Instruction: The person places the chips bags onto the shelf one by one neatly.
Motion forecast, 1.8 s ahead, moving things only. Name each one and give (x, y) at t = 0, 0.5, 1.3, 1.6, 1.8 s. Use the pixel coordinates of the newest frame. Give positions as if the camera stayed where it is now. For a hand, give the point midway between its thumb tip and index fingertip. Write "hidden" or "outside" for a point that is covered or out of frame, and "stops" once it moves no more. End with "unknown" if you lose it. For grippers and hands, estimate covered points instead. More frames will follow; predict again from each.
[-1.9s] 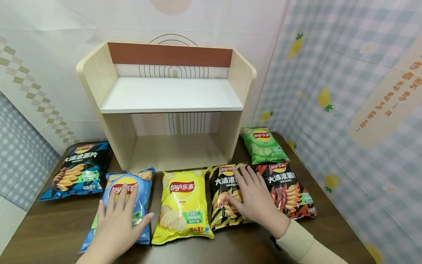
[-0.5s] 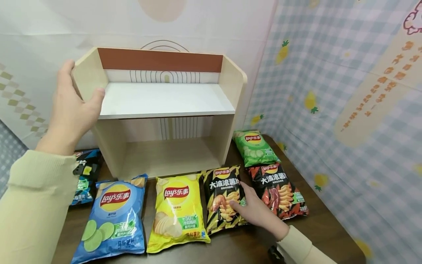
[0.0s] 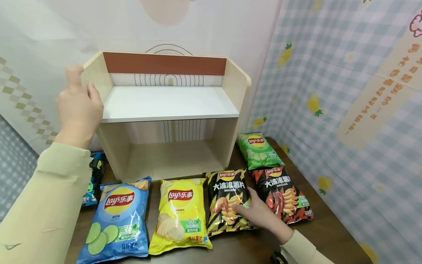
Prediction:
black and yellow Lay's chips bag: (229, 200) (229, 197) (225, 197) (221, 192) (218, 186)
right hand: (243, 194) (241, 192) (240, 191) (234, 184) (232, 178)

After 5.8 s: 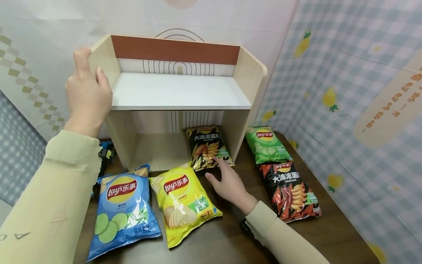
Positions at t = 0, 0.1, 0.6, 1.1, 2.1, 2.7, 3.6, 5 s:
yellow Lay's chips bag: (183, 203) (183, 203) (183, 203) (181, 203) (181, 203) (180, 198) (181, 176) (179, 153)
right hand: (211, 165) (211, 167) (201, 183) (194, 193) (194, 196) (193, 189) (192, 173) (189, 150)

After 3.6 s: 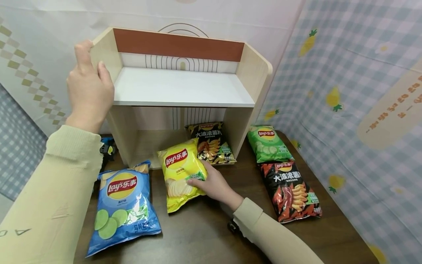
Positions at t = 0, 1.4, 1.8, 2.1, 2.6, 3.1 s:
yellow Lay's chips bag: (182, 173) (181, 150) (182, 150) (180, 148) (178, 145) (178, 144)
right hand: (193, 170) (190, 147) (172, 170) (170, 163) (168, 160) (170, 157)

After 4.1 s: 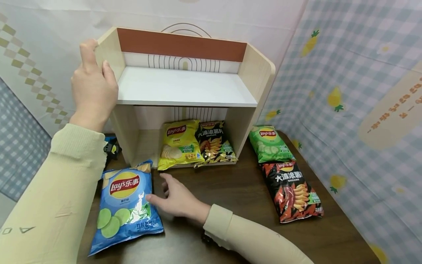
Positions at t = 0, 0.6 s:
right hand: (156, 184) (151, 205)

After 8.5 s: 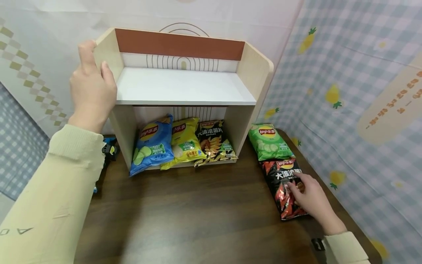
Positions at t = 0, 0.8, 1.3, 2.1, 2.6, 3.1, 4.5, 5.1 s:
black and red Lay's chips bag: (290, 188) (289, 187) (288, 187) (274, 190) (277, 189) (276, 189) (264, 174) (269, 143)
right hand: (291, 177) (296, 178) (295, 180) (281, 182) (291, 188) (288, 188) (276, 174) (282, 149)

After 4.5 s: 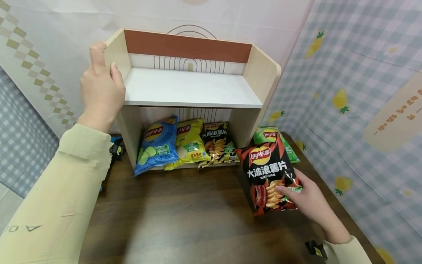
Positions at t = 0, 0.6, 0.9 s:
black and red Lay's chips bag: (269, 177) (275, 146) (268, 135)
right hand: (280, 177) (287, 153) (280, 140)

